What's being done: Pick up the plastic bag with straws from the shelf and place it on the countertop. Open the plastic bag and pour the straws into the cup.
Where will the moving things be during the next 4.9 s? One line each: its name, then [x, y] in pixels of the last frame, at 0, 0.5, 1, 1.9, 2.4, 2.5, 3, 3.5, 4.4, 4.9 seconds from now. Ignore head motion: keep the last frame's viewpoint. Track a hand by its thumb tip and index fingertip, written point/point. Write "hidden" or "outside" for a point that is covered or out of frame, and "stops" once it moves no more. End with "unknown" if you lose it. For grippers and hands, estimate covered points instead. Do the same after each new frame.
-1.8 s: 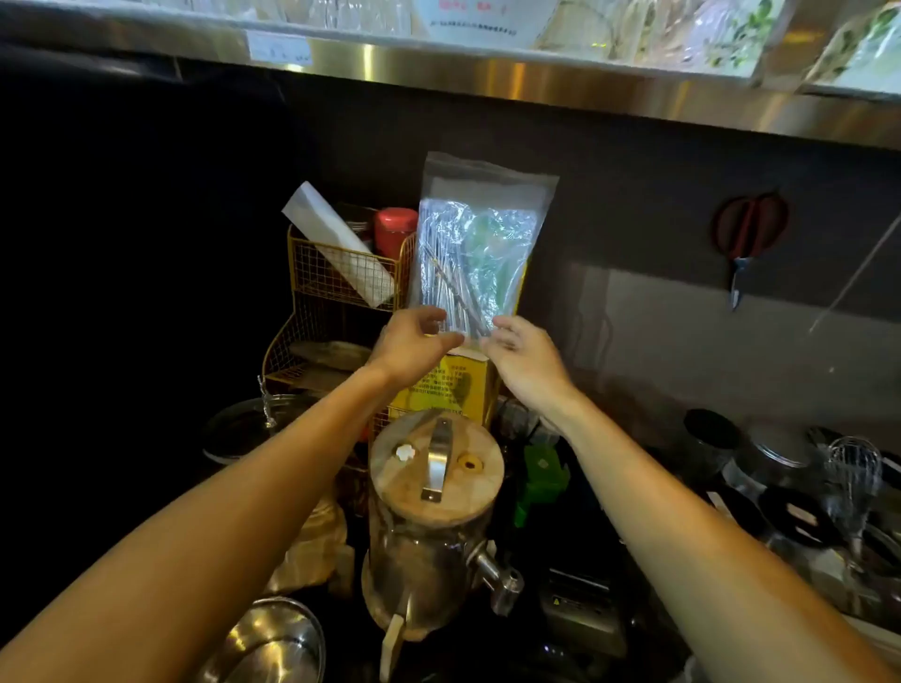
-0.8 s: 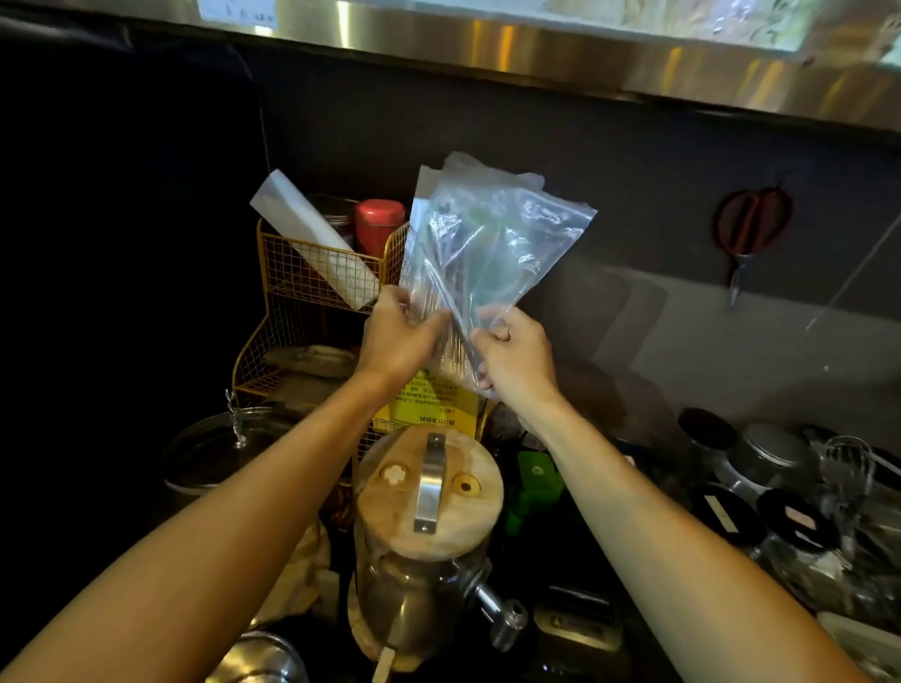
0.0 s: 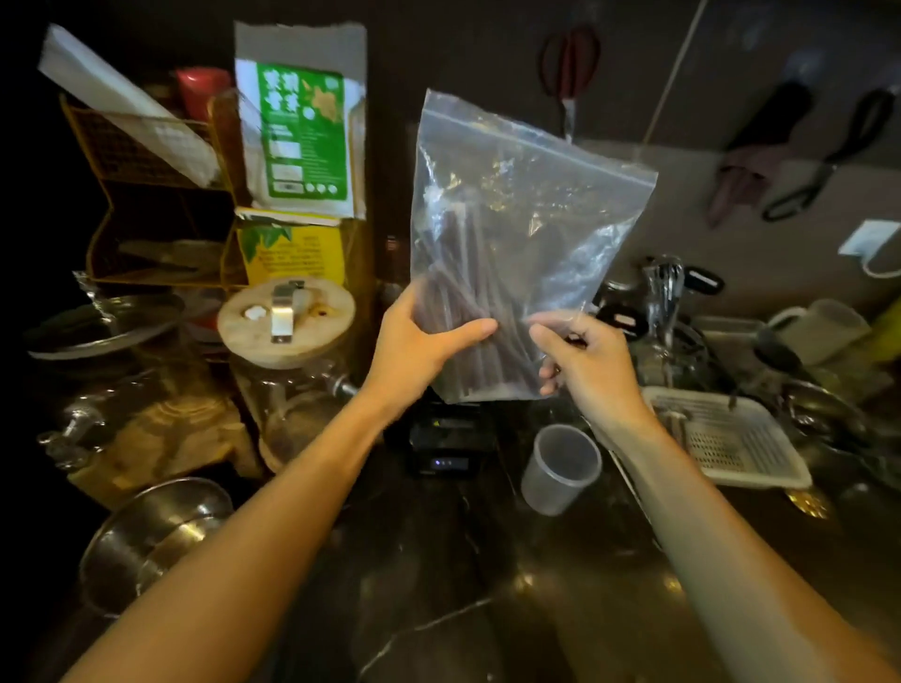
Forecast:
clear zip plastic bag: [515, 253] [592, 470] [581, 525] [600, 533] [613, 534] [616, 533] [631, 545] [642, 547] [654, 529] [639, 529]
bunch of wrapped brown straws: [476, 300] [561, 492] [558, 548] [585, 548] [598, 548] [602, 548] [621, 563] [635, 567] hidden hidden
left hand: [490, 328]/[462, 279] [555, 514]/[540, 479] [550, 532]/[541, 505] [579, 478]/[588, 479] [610, 478]/[619, 489] [611, 476]/[623, 485] [631, 497]/[624, 498] [642, 502]/[641, 501] [650, 514]/[657, 519] [630, 500]/[636, 503]
right hand: [537, 330]/[528, 323] [617, 518]/[614, 519] [620, 560]/[619, 544] [608, 480]/[605, 491] [616, 475]/[617, 495] [622, 473]/[620, 492] [634, 476]/[633, 501] [643, 477]/[636, 504] [649, 494]/[639, 507] [657, 510]/[650, 516]

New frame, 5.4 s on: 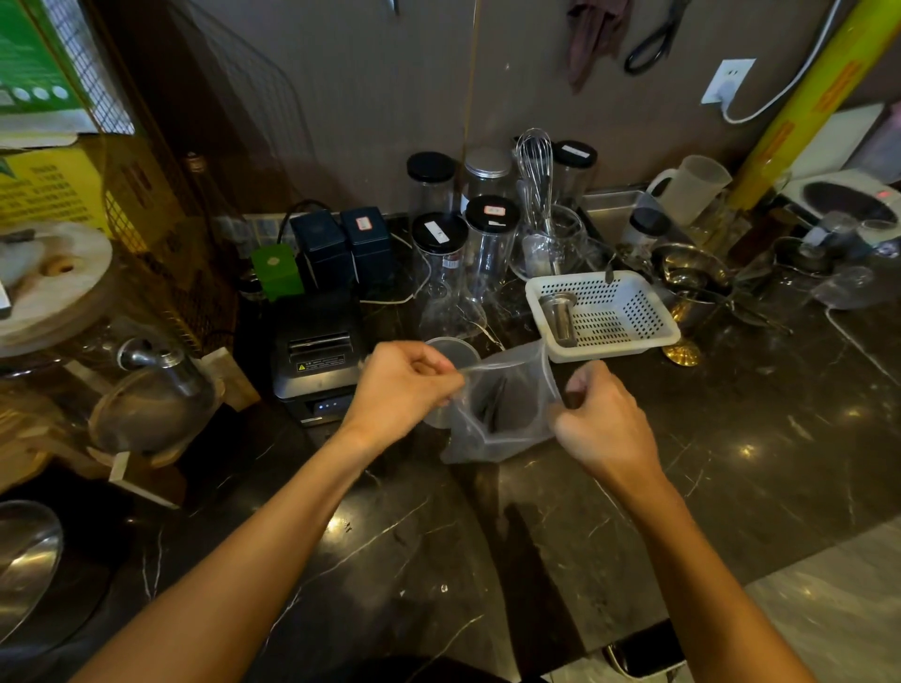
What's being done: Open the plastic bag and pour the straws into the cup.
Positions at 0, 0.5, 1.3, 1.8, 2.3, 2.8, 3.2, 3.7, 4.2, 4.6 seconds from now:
clear zip plastic bag: [501, 407] [494, 404] [500, 406] [498, 387] [488, 397] [503, 373] [529, 301] [493, 287] [489, 274] [484, 259]
bunch of wrapped brown straws: [496, 411] [483, 428] [500, 431] [493, 419] [490, 428] [521, 404] [548, 321] [526, 308] [502, 300] [495, 297]
left hand: [458, 382]/[456, 380] [433, 365]/[429, 358] [470, 381]/[473, 364] [508, 407]/[477, 326] [483, 381]/[481, 353] [492, 349]/[462, 314] [439, 297]/[458, 291] [403, 327]/[412, 329] [406, 333]/[415, 339] [407, 334]/[417, 346]
right hand: [547, 407]/[561, 394] [563, 380]/[563, 401] [551, 431]/[549, 438] [538, 433]/[526, 434] [523, 420]/[515, 418] [573, 373]/[564, 378] [618, 280]/[615, 279] [579, 228]/[575, 222] [568, 198]/[558, 198] [547, 165]/[537, 166]

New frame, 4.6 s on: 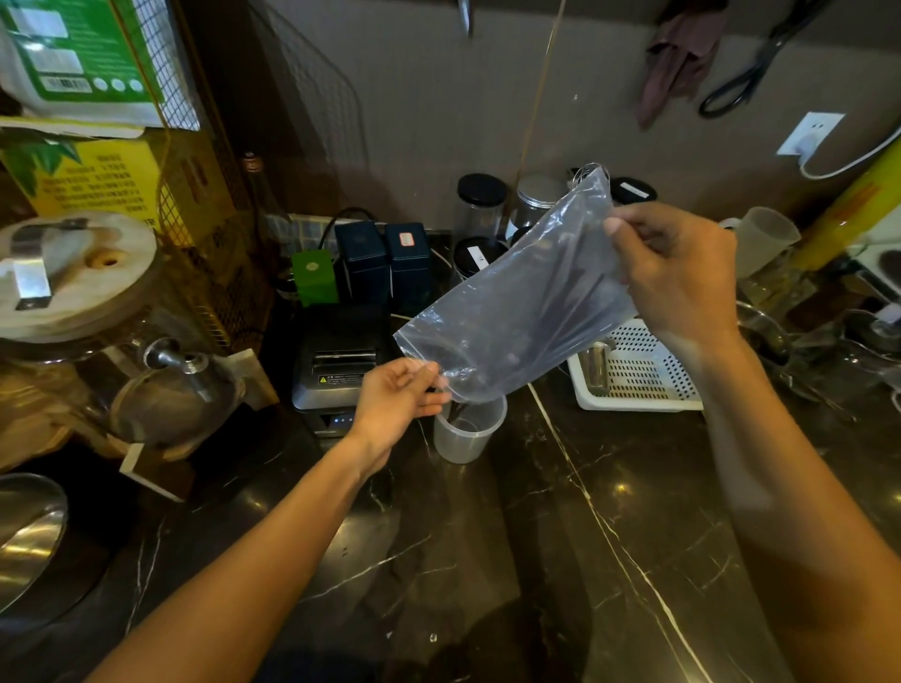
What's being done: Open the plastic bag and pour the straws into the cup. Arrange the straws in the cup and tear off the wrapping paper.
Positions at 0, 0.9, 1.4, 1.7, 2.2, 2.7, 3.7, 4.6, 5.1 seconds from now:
clear zip plastic bag: [527, 303] [510, 295] [510, 282] [506, 276] [508, 266] [521, 237] [617, 369] [638, 518] [614, 516]
bunch of wrapped brown straws: [532, 342] [495, 347] [477, 379] [472, 390] stops
left hand: [434, 367]/[443, 379] [434, 380]/[445, 394] [420, 369]/[431, 381] [420, 367]/[429, 379] [422, 357]/[432, 367] [420, 342]/[431, 350] [509, 374]/[489, 337] [575, 490]/[564, 471] [565, 499]/[559, 490]
right hand: [611, 219]/[598, 216] [574, 214]/[555, 211] [589, 206]/[566, 205] [594, 205]/[575, 202] [592, 188]/[576, 189] [626, 156]/[608, 147] [768, 326]/[760, 330] [755, 524]/[752, 525] [690, 538]/[681, 507]

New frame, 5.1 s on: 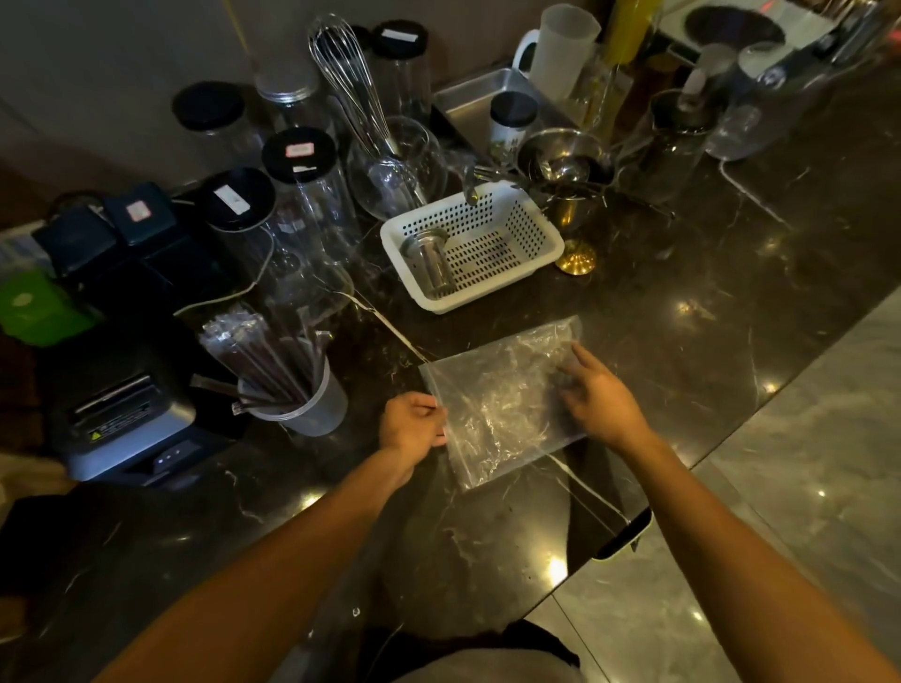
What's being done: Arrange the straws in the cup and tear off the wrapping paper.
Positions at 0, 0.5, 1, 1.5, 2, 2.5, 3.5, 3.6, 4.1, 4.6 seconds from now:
clear zip plastic bag: [507, 401] [517, 400] [524, 393] stops
bunch of wrapped brown straws: [265, 363] [265, 363] [294, 354] [280, 353] [283, 351] stops
left hand: [442, 417]/[437, 409] [418, 392]/[409, 378] [257, 370]/[222, 335] [259, 403]/[238, 374] [247, 351]/[258, 362] [264, 366]/[270, 345] [265, 352]/[270, 340] [260, 350]/[270, 345] [256, 362]/[237, 334] [255, 352]/[235, 329]
right hand: [566, 395]/[554, 369] [492, 374]/[489, 350] [316, 381]/[317, 351] [290, 378]/[273, 349] [266, 352]/[254, 341] [277, 351]/[263, 330] [283, 346]/[276, 349] [278, 341]/[269, 344] [289, 341]/[292, 349] [284, 342]/[298, 347]

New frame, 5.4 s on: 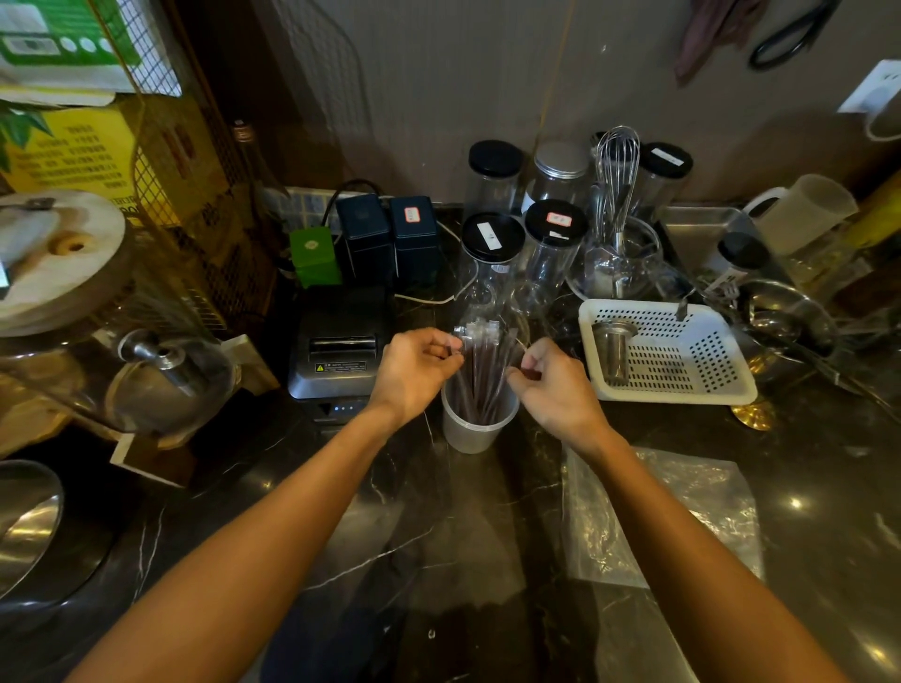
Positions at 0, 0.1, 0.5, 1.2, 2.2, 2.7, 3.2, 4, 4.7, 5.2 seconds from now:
left hand: [456, 361]/[460, 347] [454, 363]/[460, 345] [458, 362]/[464, 350] [459, 355]/[463, 335] [493, 347]/[496, 344] [480, 378]/[485, 372] [459, 370]/[446, 356] [465, 366]/[457, 353] [452, 381]/[449, 370] [447, 370]/[448, 363]
right hand: [510, 369]/[521, 373] [507, 376]/[516, 380] [484, 380]/[477, 375] [496, 338]/[493, 349] [507, 348]/[496, 351] [480, 385]/[481, 403] [520, 376]/[521, 380] [497, 361]/[504, 372] [512, 382]/[513, 393] [519, 359]/[514, 364]

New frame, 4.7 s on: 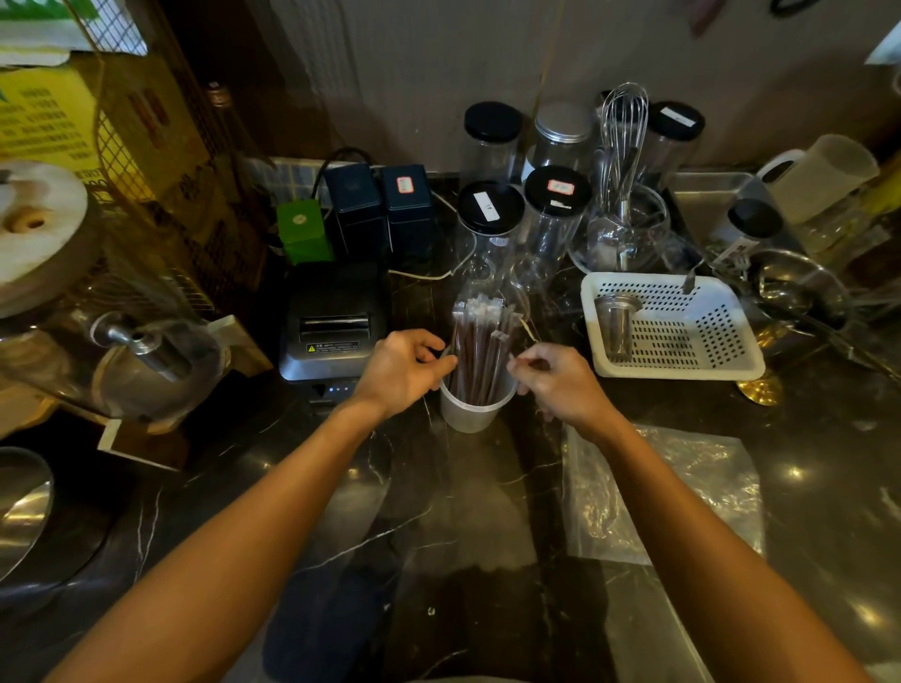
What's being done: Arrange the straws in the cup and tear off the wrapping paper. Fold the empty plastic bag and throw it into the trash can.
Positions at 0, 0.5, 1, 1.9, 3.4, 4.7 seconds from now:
clear zip plastic bag: [663, 497] [663, 497] [663, 497] [663, 497] [661, 520] [526, 464]
bunch of wrapped brown straws: [480, 348] [479, 332] [489, 291] [488, 282] stops
translucent plastic cup: [474, 397] [481, 379] [488, 334] stops
left hand: [448, 360]/[445, 349] [443, 349]/[445, 342] [458, 309]/[455, 301] [455, 311]/[443, 304] [601, 430]/[604, 444] [470, 420]/[479, 432]
right hand: [511, 360]/[512, 372] [518, 337]/[513, 342] [531, 310]/[526, 302] [528, 316]/[522, 332] [647, 512]/[630, 499] [603, 464]/[577, 478]

